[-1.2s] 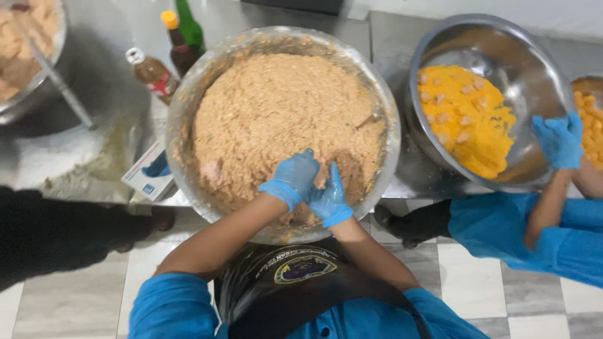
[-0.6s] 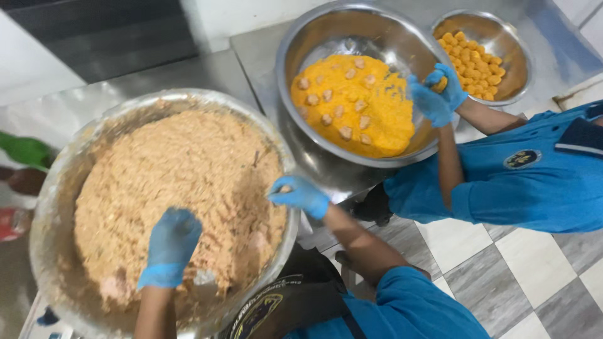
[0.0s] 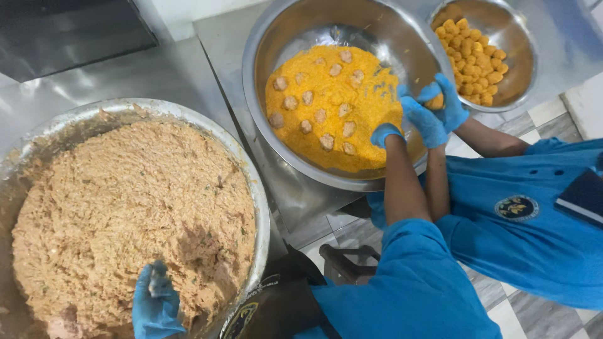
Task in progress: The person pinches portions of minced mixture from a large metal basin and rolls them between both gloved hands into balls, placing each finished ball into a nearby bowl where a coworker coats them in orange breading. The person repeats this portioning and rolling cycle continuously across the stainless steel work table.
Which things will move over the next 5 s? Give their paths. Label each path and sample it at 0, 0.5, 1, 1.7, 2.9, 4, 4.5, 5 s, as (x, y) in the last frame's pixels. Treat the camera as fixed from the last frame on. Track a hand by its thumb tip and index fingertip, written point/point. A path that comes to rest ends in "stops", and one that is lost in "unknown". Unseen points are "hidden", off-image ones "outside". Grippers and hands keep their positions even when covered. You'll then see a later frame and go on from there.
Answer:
ball of minced mixture: hidden hidden (150, 275) (169, 298) (169, 295) (111, 313) (123, 307) (152, 290)
left hand: (147, 268)/(157, 265) (160, 262)/(155, 257) (170, 269)/(139, 263) (106, 301)/(153, 265) (118, 291)/(129, 255) (91, 305)/(103, 300) (94, 306)/(112, 294) (140, 269)/(155, 260)
right hand: (370, 138)/(373, 138) (362, 168)/(361, 153) (338, 181)/(338, 161) (180, 240)/(154, 275) (176, 256)/(155, 278) (195, 317)/(191, 316) (159, 309)/(155, 302) (154, 293)/(140, 290)

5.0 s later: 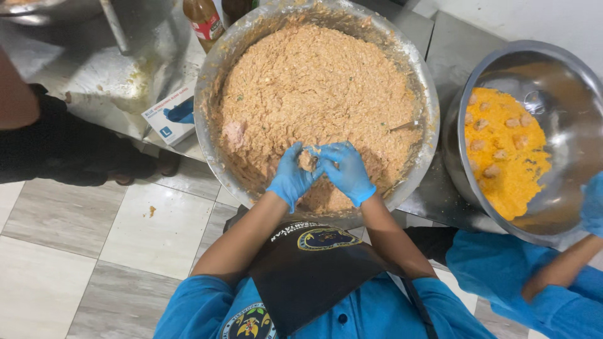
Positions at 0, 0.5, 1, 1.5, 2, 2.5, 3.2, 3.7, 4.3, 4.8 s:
ball of minced mixture: (306, 160) (320, 156) (308, 151) (306, 153) (328, 161) (268, 162) (266, 149) (289, 138) hidden hidden
left hand: (298, 142)/(314, 144) (300, 135)/(307, 123) (300, 131)/(318, 141) (291, 132)/(311, 137) (308, 134)/(326, 130) (252, 141)/(264, 149) (248, 126)/(263, 130) (281, 120)/(293, 123) (300, 116)/(301, 101) (300, 112)/(307, 111)
right hand: (322, 161)/(315, 151) (334, 141)/(313, 138) (344, 143)/(324, 136) (340, 146)/(328, 136) (348, 150)/(328, 140) (296, 202)/(289, 197) (289, 194)/(285, 194) (289, 148)/(287, 137) (320, 113)/(304, 108) (320, 109)/(304, 108)

